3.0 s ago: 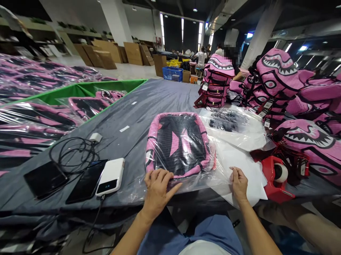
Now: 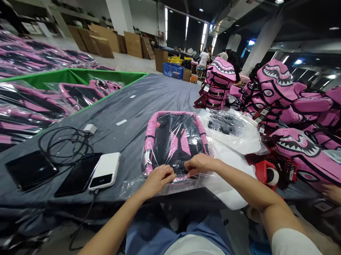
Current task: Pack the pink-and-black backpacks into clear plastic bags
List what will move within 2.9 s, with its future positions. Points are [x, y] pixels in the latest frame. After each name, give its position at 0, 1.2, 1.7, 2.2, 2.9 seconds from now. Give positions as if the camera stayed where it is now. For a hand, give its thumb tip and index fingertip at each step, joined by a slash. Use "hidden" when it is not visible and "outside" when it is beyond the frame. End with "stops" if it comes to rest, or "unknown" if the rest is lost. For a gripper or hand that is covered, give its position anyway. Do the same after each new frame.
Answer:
left hand: [176, 174]/[170, 181] [154, 178]/[152, 180] unknown
right hand: [187, 175]/[191, 170] [278, 186]/[278, 191] [277, 188]/[275, 194] [240, 194]/[238, 204] [166, 171]/[168, 163]

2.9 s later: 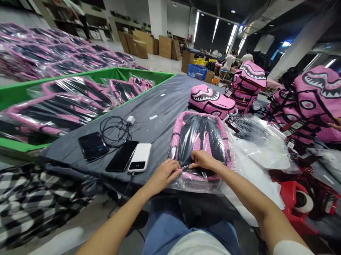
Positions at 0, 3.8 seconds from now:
pink-and-black shark backpack: [212, 101] [197, 170]
left hand: [181, 170]/[179, 176] [172, 165]/[160, 154]
right hand: [189, 170]/[192, 163] [230, 178]/[227, 180]

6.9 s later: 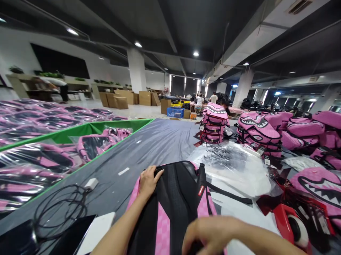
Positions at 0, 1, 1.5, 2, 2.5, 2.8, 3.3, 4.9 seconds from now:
pink-and-black shark backpack: [173, 209] [170, 205] [174, 222] [168, 213] [169, 203] [166, 214] [172, 224] [171, 211]
left hand: [165, 168]/[160, 171] [197, 179]/[199, 177] [191, 182]/[191, 186] unknown
right hand: outside/[185, 251] [201, 188]/[204, 186] [186, 166]/[187, 160] [174, 169]/[176, 159] [174, 174]/[174, 165] [179, 195]/[178, 179] [174, 183]/[177, 174] outside

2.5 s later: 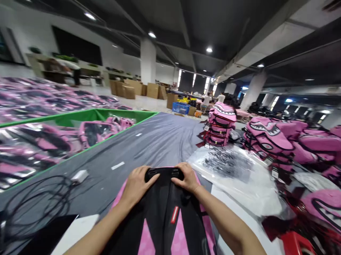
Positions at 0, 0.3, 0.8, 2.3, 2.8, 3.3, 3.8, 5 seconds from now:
pink-and-black shark backpack: [163, 216] [158, 232] [164, 238] [164, 225] [160, 231] [170, 238] [168, 224] [167, 210]
left hand: [159, 172]/[153, 170] [154, 201]/[153, 189] [165, 182]/[159, 179] [170, 233]/[175, 223] [169, 225]/[171, 203] [180, 227]/[179, 203] [181, 200]/[181, 184] [180, 204]/[186, 189]
right hand: [172, 179]/[174, 169] [175, 205]/[177, 186] [171, 187]/[176, 177] outside outside [183, 190]/[183, 180] [191, 178]/[189, 171] [203, 172]/[205, 177]

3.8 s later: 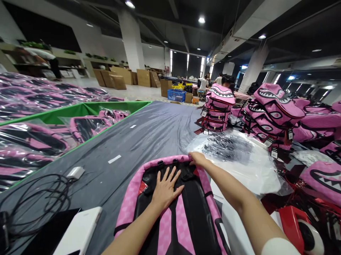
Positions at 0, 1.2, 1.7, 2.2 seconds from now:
pink-and-black shark backpack: [170, 209] [168, 197] [170, 185] [169, 229]
clear plastic bag: hidden [232, 156] [224, 152] [183, 186]
left hand: [182, 186]/[181, 171] [181, 190]/[186, 176] [178, 189]/[184, 184] [182, 211]/[182, 203]
right hand: [190, 165]/[188, 159] [203, 159]/[205, 163] [206, 146]/[207, 148] [168, 218]/[173, 215]

